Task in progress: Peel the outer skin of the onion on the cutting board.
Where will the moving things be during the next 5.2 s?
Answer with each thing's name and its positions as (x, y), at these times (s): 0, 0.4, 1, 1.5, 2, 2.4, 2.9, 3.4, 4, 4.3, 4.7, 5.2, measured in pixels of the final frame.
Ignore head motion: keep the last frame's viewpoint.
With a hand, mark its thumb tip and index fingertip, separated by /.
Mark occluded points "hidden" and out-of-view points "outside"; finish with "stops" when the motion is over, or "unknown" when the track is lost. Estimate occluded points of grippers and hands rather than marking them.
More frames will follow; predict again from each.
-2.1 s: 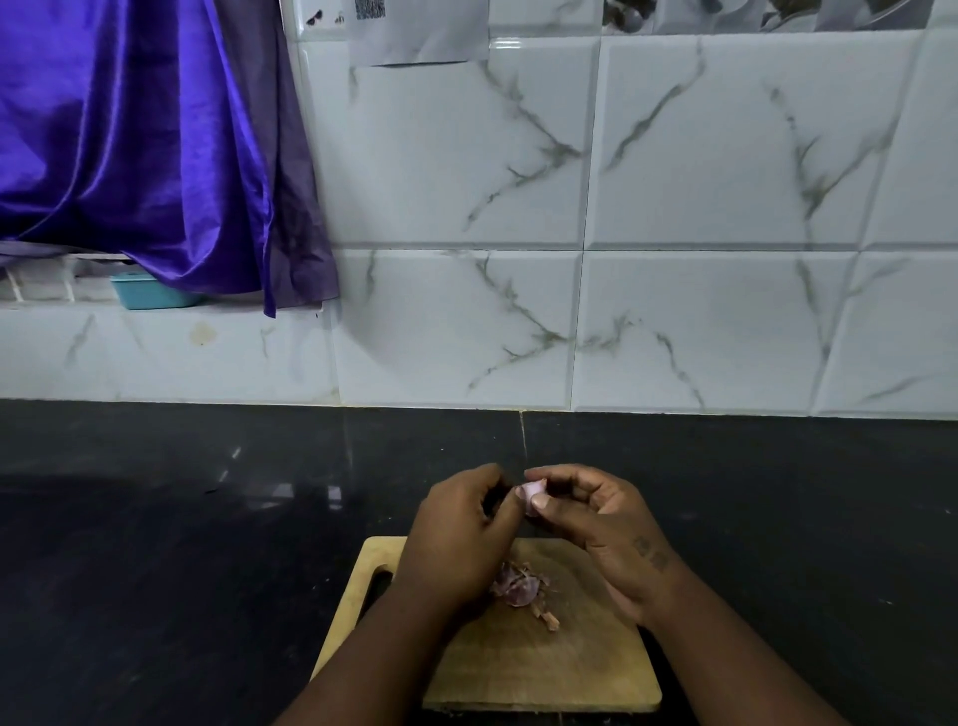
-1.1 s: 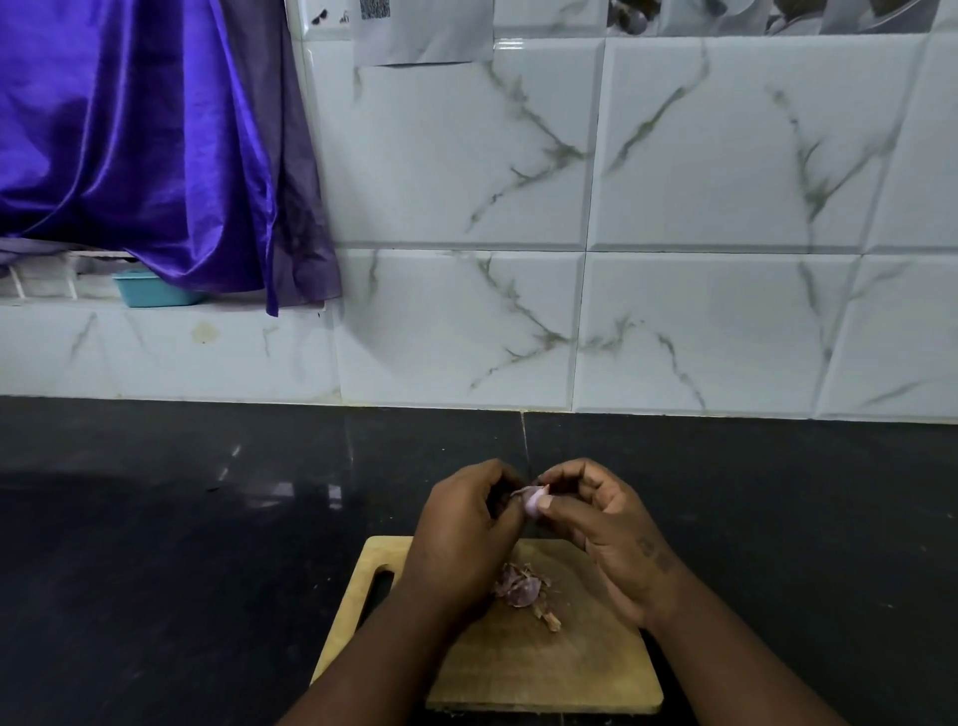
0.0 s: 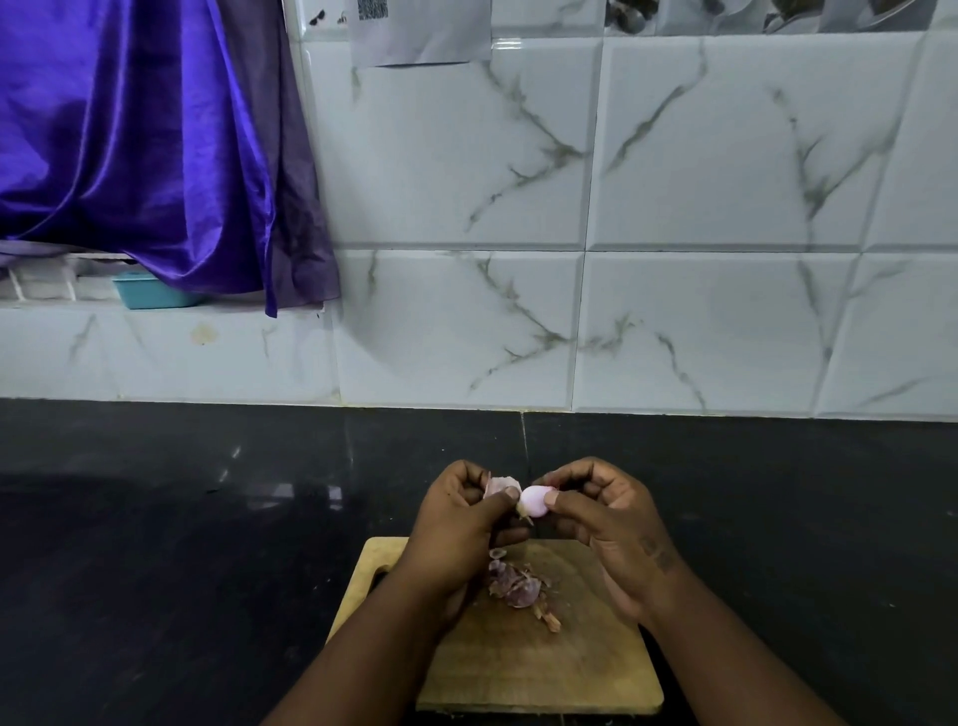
left hand: (514, 489)/(503, 492) (505, 490)/(520, 485) (542, 502)/(540, 483) (524, 505)/(528, 508) (518, 505)/(520, 507) (512, 474)/(538, 507) (529, 496)/(523, 521) (532, 526)/(529, 539) (509, 508)/(509, 533) (502, 504)/(507, 528) (524, 498)/(527, 525) (517, 532)/(512, 580)
right hand: (544, 498)/(546, 486) (540, 500)/(536, 487) (551, 493)/(540, 477) (537, 502)/(534, 492) (541, 499)/(537, 488) (532, 521)/(542, 490) (539, 504)/(523, 503) (538, 516)/(524, 523) (527, 503)/(514, 509) (527, 498)/(516, 493) (547, 485)/(535, 479) (543, 499)/(531, 501)

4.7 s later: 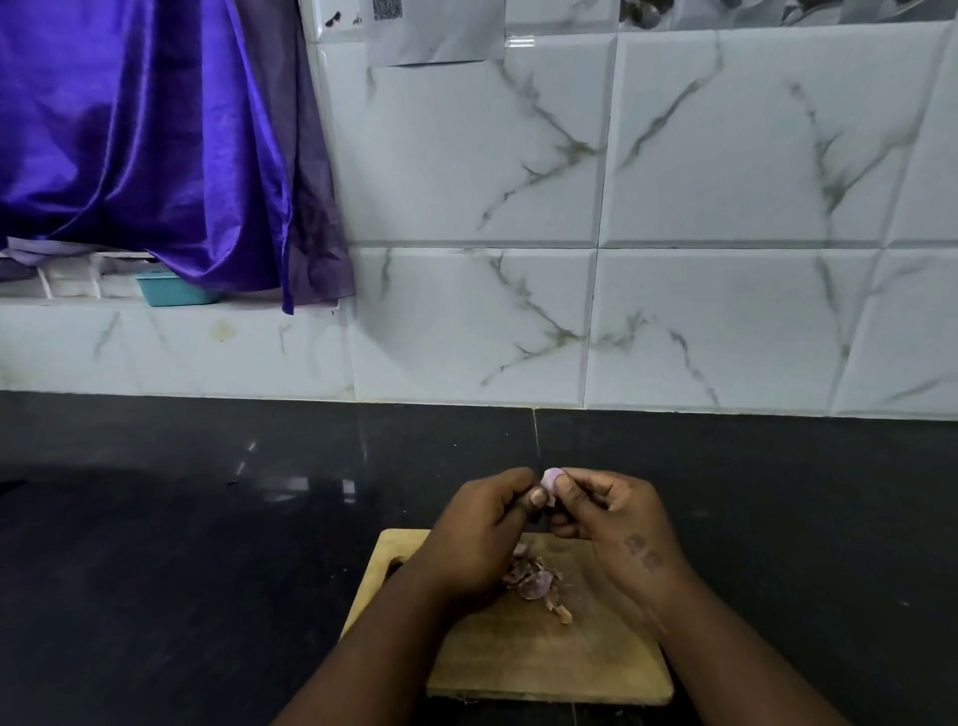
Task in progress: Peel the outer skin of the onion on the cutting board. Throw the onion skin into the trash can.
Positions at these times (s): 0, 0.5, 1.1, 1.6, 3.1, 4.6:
small purple onion: (552, 482) (552, 496) (533, 500) (571, 513) (535, 542) outside
pile of onion skins: (534, 581) (534, 581) (530, 580) (525, 597) hidden outside
left hand: (536, 492)/(538, 519) (528, 526)/(524, 572) (495, 443)/(513, 466) (450, 466)/(495, 476) (528, 589)/(546, 601) outside
right hand: (559, 480)/(547, 474) (555, 494)/(543, 495) (529, 489)/(522, 507) (572, 499)/(557, 518) (542, 531)/(520, 545) outside

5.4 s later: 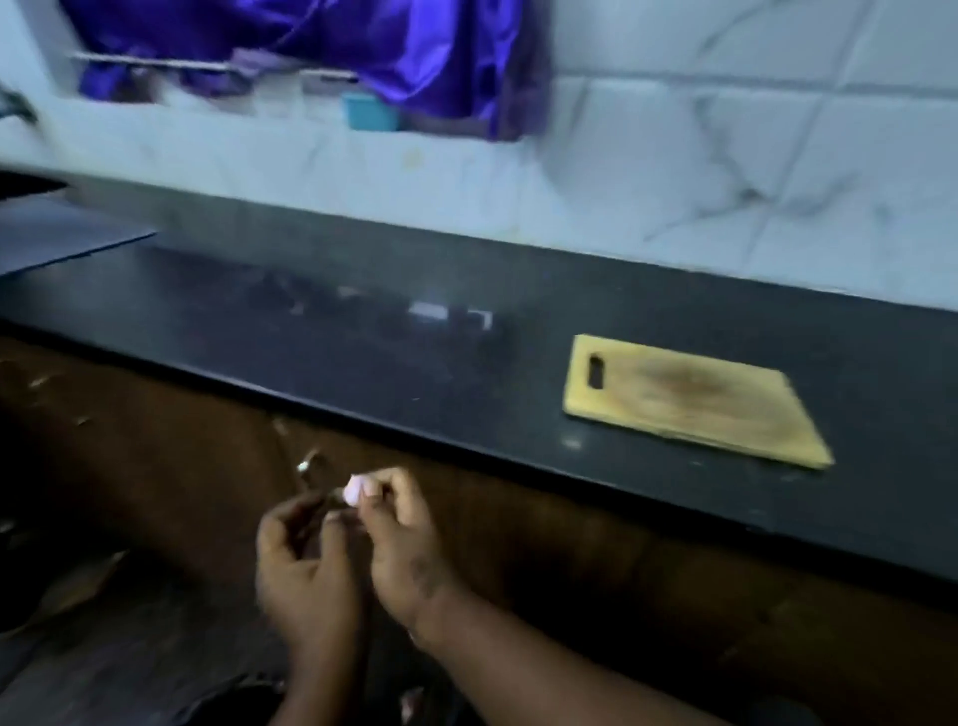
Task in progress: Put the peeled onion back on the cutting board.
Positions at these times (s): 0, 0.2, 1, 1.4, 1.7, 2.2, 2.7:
small purple onion: (356, 491) (583, 359) (698, 357) (551, 399) (283, 606) (299, 578) (649, 379)
left hand: (333, 519)/(325, 495) (546, 403)/(554, 379) (623, 328)/(660, 346) (419, 408)/(489, 378) (164, 656)/(229, 605) (278, 575)/(296, 561) (638, 386)/(638, 362)
right hand: (354, 480)/(348, 494) (590, 359)/(577, 367) (708, 354)/(678, 351) (561, 401)/(514, 396) (281, 599)/(252, 607) (300, 574)/(300, 574) (658, 389)/(661, 383)

